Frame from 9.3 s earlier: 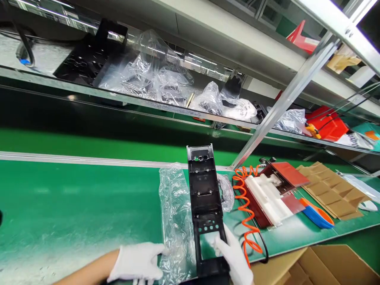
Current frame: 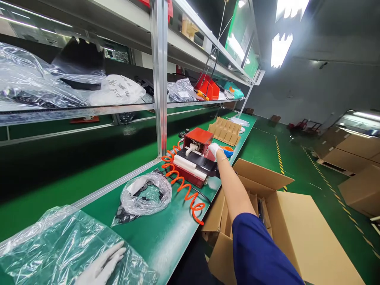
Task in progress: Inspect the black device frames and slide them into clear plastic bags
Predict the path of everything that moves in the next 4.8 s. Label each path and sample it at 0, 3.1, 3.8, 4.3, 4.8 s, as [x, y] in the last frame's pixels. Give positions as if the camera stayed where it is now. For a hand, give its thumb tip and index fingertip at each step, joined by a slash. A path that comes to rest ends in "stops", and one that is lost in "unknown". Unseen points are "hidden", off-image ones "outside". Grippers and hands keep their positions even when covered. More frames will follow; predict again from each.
black device frame: [199, 162] [229, 178] [175, 243] [11, 245] [19, 238]

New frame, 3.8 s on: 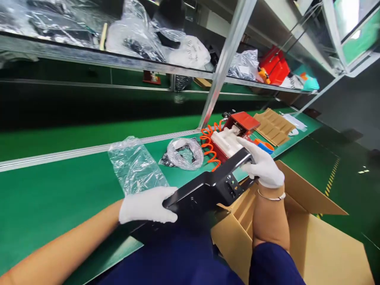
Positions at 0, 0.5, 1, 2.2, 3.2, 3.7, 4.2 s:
black device frame: [196, 198] [113, 146] [117, 145] [149, 141] [160, 164] [179, 172] [185, 181]
left hand: [172, 212]/[174, 204] [123, 166]/[117, 165] [122, 166]/[117, 165] [132, 161]/[140, 152] [144, 173]/[138, 168] [148, 175]/[146, 166] [128, 174]/[137, 175]
right hand: [240, 164]/[239, 139] [137, 189]/[150, 166] [149, 175]/[150, 166] [158, 174]/[160, 158] [214, 164]/[218, 149] [224, 161]/[228, 164] [232, 171]/[239, 166]

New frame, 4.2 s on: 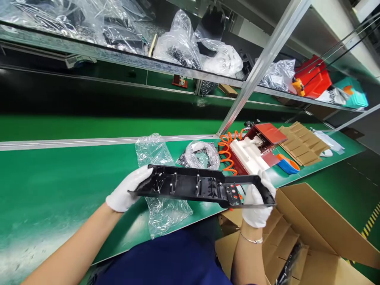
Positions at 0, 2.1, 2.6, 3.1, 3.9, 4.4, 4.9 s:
black device frame: [199, 186] [214, 205] [221, 220] [203, 195] [181, 158] [181, 150] [202, 178]
left hand: [154, 170]/[159, 172] [150, 180]/[154, 168] [165, 205]/[174, 195] [181, 213]/[187, 204] [174, 172]/[167, 175] [179, 176]/[169, 178] [175, 172]/[179, 176]

